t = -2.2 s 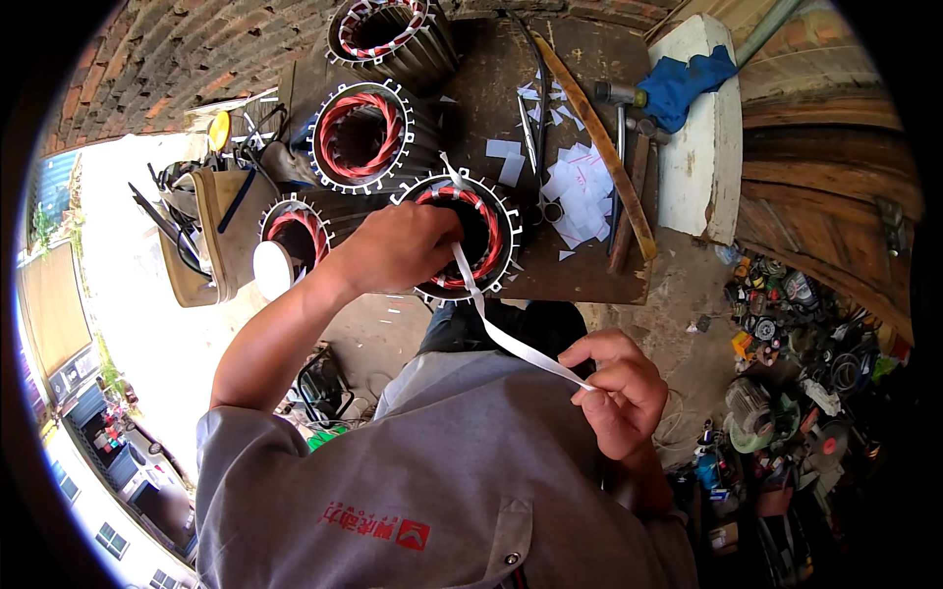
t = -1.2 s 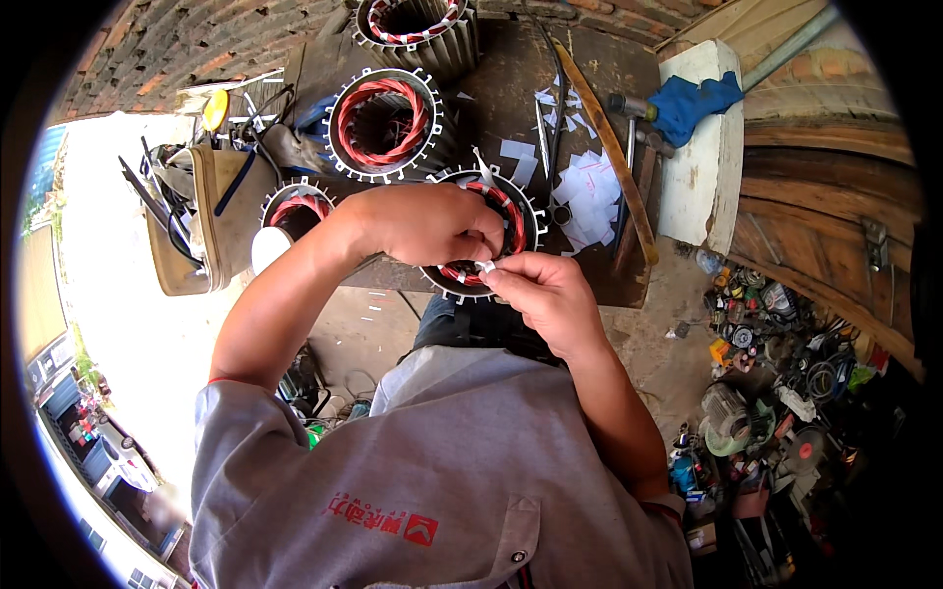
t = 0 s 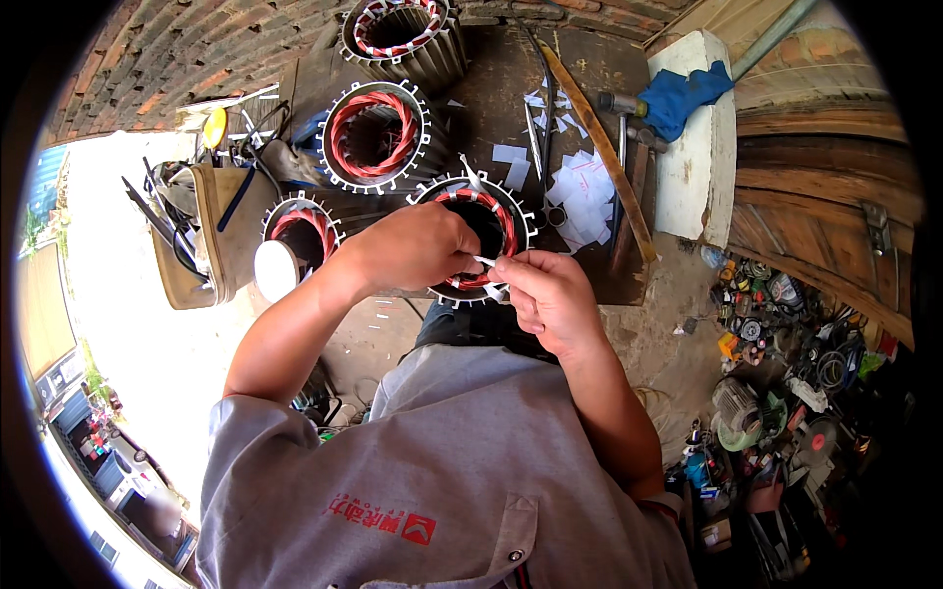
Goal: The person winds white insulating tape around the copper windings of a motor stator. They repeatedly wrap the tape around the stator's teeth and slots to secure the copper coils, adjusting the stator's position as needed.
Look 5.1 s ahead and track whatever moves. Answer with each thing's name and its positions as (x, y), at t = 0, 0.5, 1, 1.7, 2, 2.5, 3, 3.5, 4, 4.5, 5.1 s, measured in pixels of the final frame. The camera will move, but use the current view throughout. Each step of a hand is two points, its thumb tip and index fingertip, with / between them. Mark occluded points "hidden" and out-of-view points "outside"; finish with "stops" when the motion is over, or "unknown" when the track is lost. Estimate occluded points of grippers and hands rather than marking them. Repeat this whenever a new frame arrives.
white insulating tape strip: (488, 265) (479, 276) (477, 289) (480, 300) (481, 298) (482, 310) (583, 290) (588, 285) (571, 292) (543, 388) (510, 306)
thin red threading wire: hidden hidden hidden hidden hidden hidden (683, 317) (684, 223) (546, 233) hidden hidden
left hand: (468, 265)/(459, 263) (463, 275)/(462, 267) (468, 332)/(480, 320) (461, 295)/(468, 288) (469, 287)/(470, 280) (469, 290)/(468, 281) (466, 292)/(464, 286) (474, 297)/(473, 289) (480, 303)/(480, 283) (475, 348)/(473, 337) (454, 370)/(454, 360)
right hand: (499, 263)/(489, 273) (481, 284)/(471, 294) (486, 290)/(480, 327) (478, 313)/(485, 334) (475, 312)/(482, 332) (492, 310)/(505, 300) (636, 271)/(642, 296) (663, 228)/(647, 238) (662, 243)/(645, 267) (664, 408)/(681, 395) (632, 265)/(631, 263)

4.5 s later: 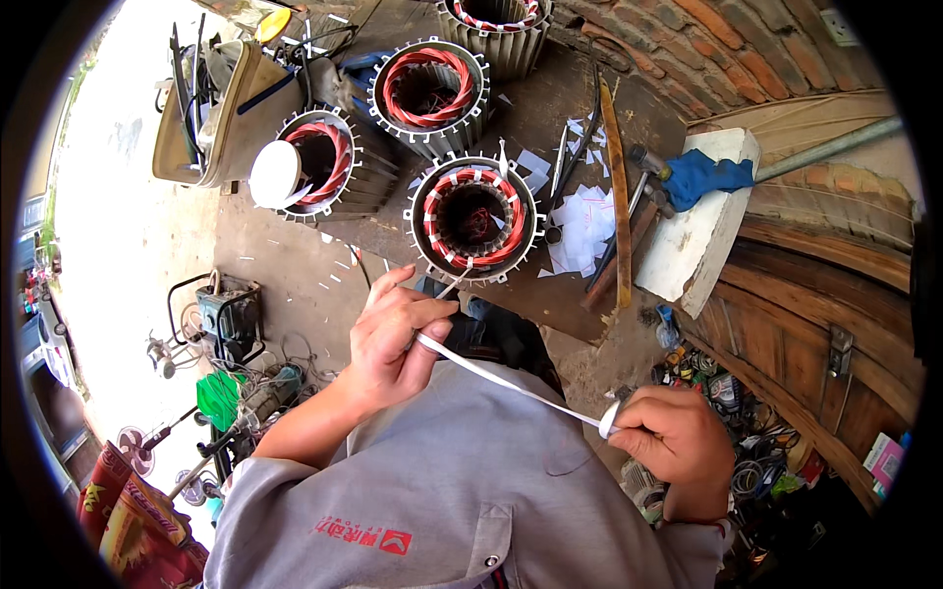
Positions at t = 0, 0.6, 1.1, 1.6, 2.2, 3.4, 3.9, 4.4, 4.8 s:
white insulating tape strip: (501, 381) (494, 292) (454, 271) (470, 332) (494, 248) (481, 280) (527, 295) (508, 285) (487, 269)
thin red threading wire: hidden hidden hidden (510, 244) hidden hidden (422, 213) (473, 260) (525, 311)
left hand: (446, 321)/(449, 308) (418, 334)/(421, 325) (402, 301)/(411, 290) (429, 352)/(431, 323) (446, 219)/(466, 210) (463, 242)/(459, 238) (394, 191)/(386, 190) (417, 273)/(414, 277) (485, 289)/(485, 286)
right hand: (611, 437)/(629, 430) (617, 296)/(617, 294) (557, 237)/(553, 247) (535, 234)/(540, 248) (512, 287)/(518, 278) (500, 271)/(505, 271) (552, 316)/(561, 296) (521, 289)/(500, 239) (496, 295)/(496, 251)

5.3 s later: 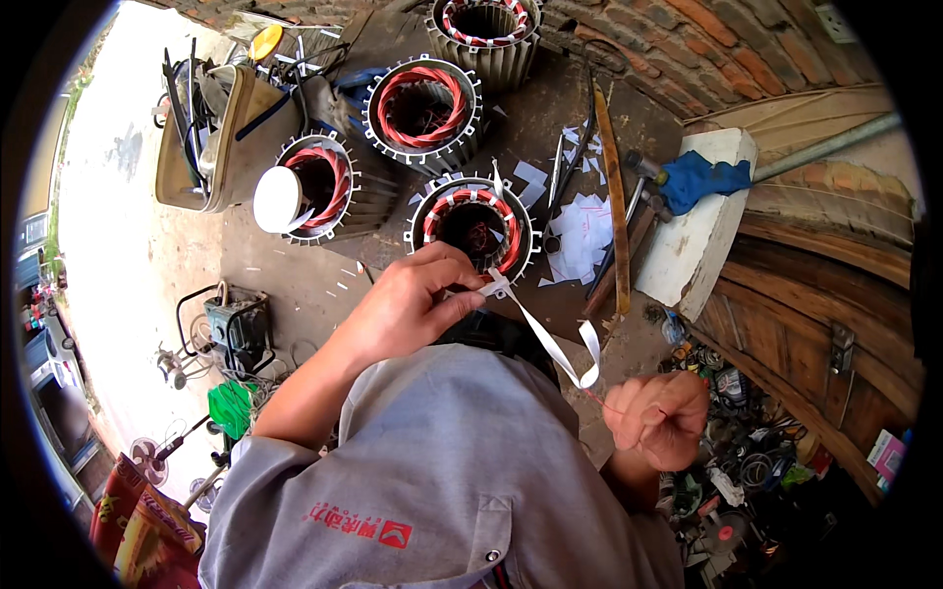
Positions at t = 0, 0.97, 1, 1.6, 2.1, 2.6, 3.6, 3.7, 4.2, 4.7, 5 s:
white insulating tape strip: (548, 342) (556, 295) (556, 296) (546, 284) (532, 286) (521, 288) (499, 291) (501, 291) (572, 248) (542, 251) (546, 243)
thin red threading wire: (595, 398) hidden hidden hidden hidden hidden hidden hidden (617, 284) hidden hidden
left hand: (476, 299)/(476, 284) (479, 290)/(489, 278) (483, 305)/(496, 294) (478, 268)/(479, 262) (464, 262)/(472, 249) (470, 269)/(468, 262) (461, 287)/(478, 273) (467, 290)/(482, 274) (484, 304)/(481, 282) (513, 311)/(487, 287) (514, 307)/(487, 286)
right hand: (647, 421)/(646, 405) (631, 303)/(631, 300) (626, 301)/(625, 298) (604, 292)/(604, 288) (585, 285)/(585, 283) (568, 280)/(571, 271) (518, 294)/(524, 295) (521, 296)/(523, 303) (627, 222)/(634, 260) (547, 202)/(583, 238) (545, 168)/(584, 208)

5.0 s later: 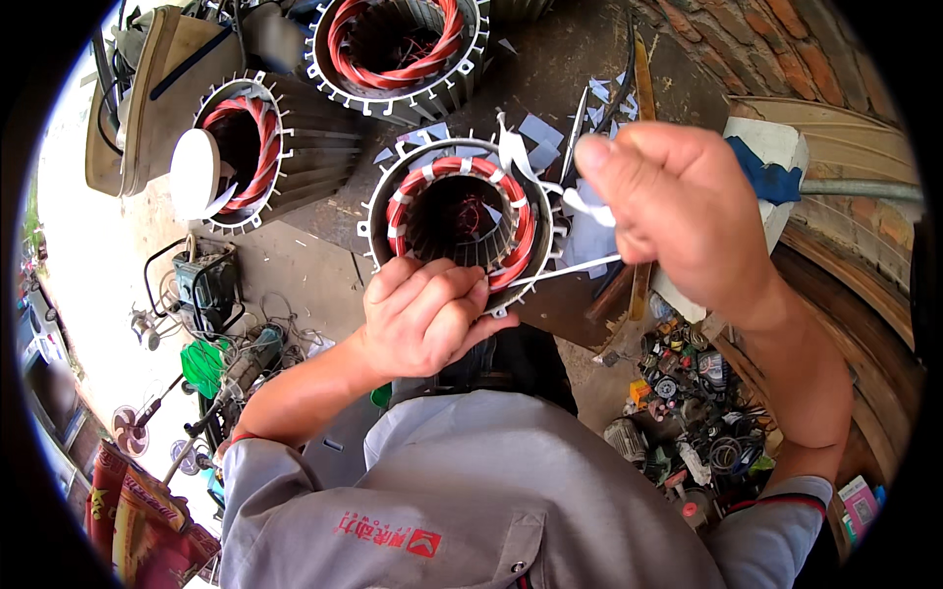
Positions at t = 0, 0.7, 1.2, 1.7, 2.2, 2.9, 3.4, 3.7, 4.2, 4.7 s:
motor stator with taped red windings: (460, 224) (466, 220) (445, 229) stops
white insulating tape strip: (575, 267) (550, 261) (551, 281) (489, 437) (386, 406) (385, 426) (417, 334) (419, 378) (443, 410) (421, 374)
left hand: (508, 317)/(475, 295) (414, 259)/(380, 184) (357, 184)/(367, 146) (429, 361)/(427, 348) (414, 455)/(406, 449) (391, 509)/(375, 498) (314, 424)/(313, 394) (399, 421)/(430, 399) (351, 401)/(381, 416) (297, 354)/(325, 371)
right hand: (589, 145)/(638, 217) (592, 166)/(569, 200) (619, 285)/(588, 297) (575, 522)/(606, 504) (566, 397)/(578, 382) (445, 306)/(407, 314) (405, 384)/(393, 377) (425, 451)/(427, 442) (529, 406)/(529, 399) (569, 358)/(560, 348)

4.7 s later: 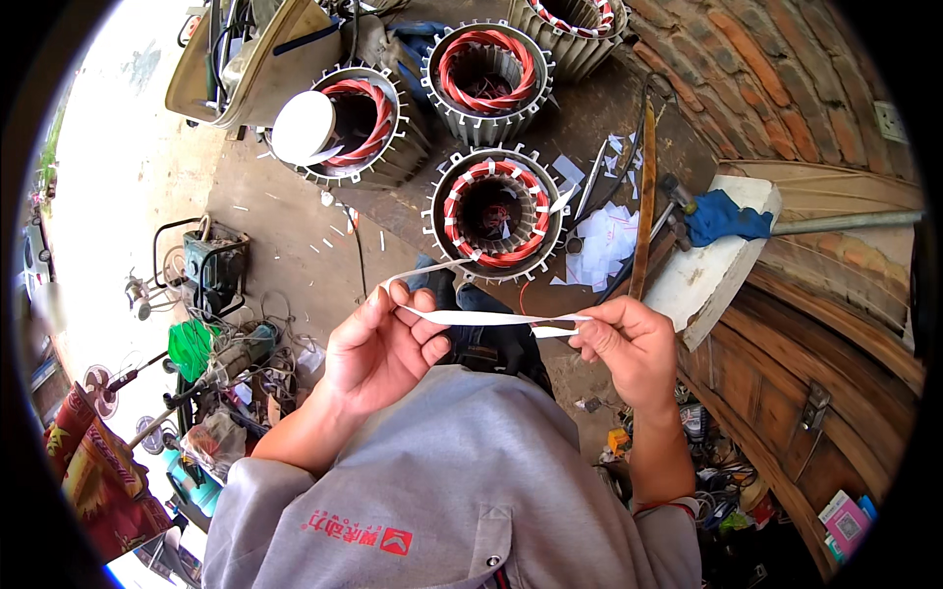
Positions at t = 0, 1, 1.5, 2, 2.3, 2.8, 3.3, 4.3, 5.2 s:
white insulating tape strip: (471, 317) (459, 271) (475, 280) (514, 282) (508, 278) (497, 265) (534, 319) (535, 330) (496, 285)
thin red threading wire: (523, 294) hidden hidden hidden (465, 252) hidden hidden hidden (538, 314)
left hand: (369, 286)/(396, 299) (388, 292)/(375, 280) (476, 237)/(479, 228) (455, 182)/(449, 178) (456, 255)/(451, 257) (484, 280)/(475, 282) (488, 271)/(485, 261) (480, 281)/(500, 271) (481, 243)/(487, 235)
right hand: (583, 322)/(575, 317) (526, 289)/(533, 280) (507, 296)/(508, 286) (536, 348)/(530, 303) (535, 292)/(528, 256) (500, 298)/(516, 252) (597, 369)/(609, 363) (578, 340)/(579, 325) (498, 304)/(492, 299)

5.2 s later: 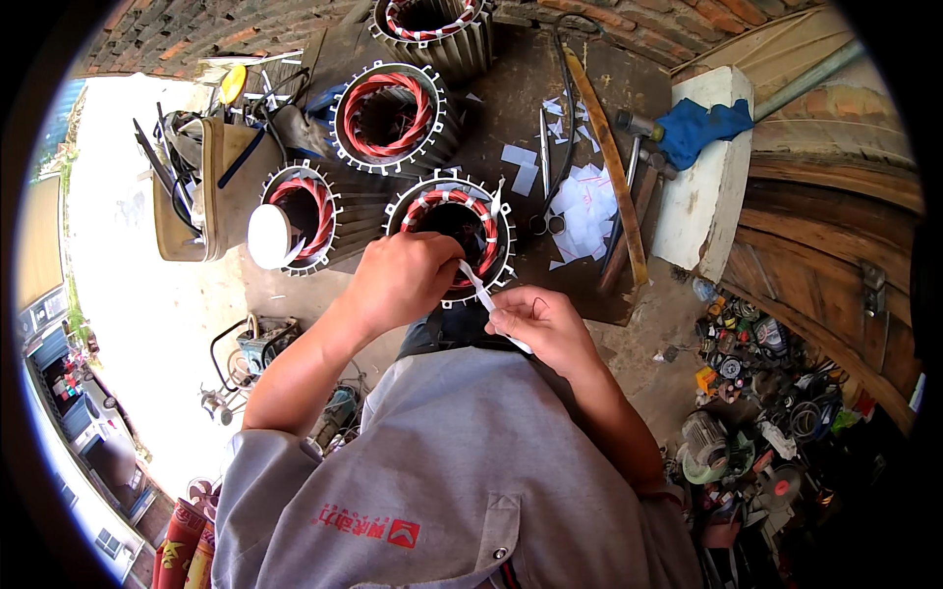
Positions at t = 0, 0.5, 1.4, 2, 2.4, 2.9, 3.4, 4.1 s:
white insulating tape strip: (483, 296) (480, 291) (537, 245) (507, 244) (542, 249) (550, 339) (476, 292) (531, 297)
thin red threading wire: (536, 306) (567, 285) (636, 234) (558, 147) hidden hidden hidden (515, 308)
left hand: (450, 267)/(455, 256) (448, 267)/(455, 261) (483, 310)/(469, 282) (493, 303)/(468, 292) (495, 298)/(469, 285) (505, 339)/(508, 325) (510, 344)/(511, 323) (487, 300)/(497, 308)
right hand: (493, 312)/(490, 308) (485, 310)/(490, 322) (593, 203)/(593, 238) (492, 185)/(538, 213) (569, 167)/(555, 214) (698, 298)/(642, 337) (491, 360)/(521, 377) (543, 297)/(554, 296)

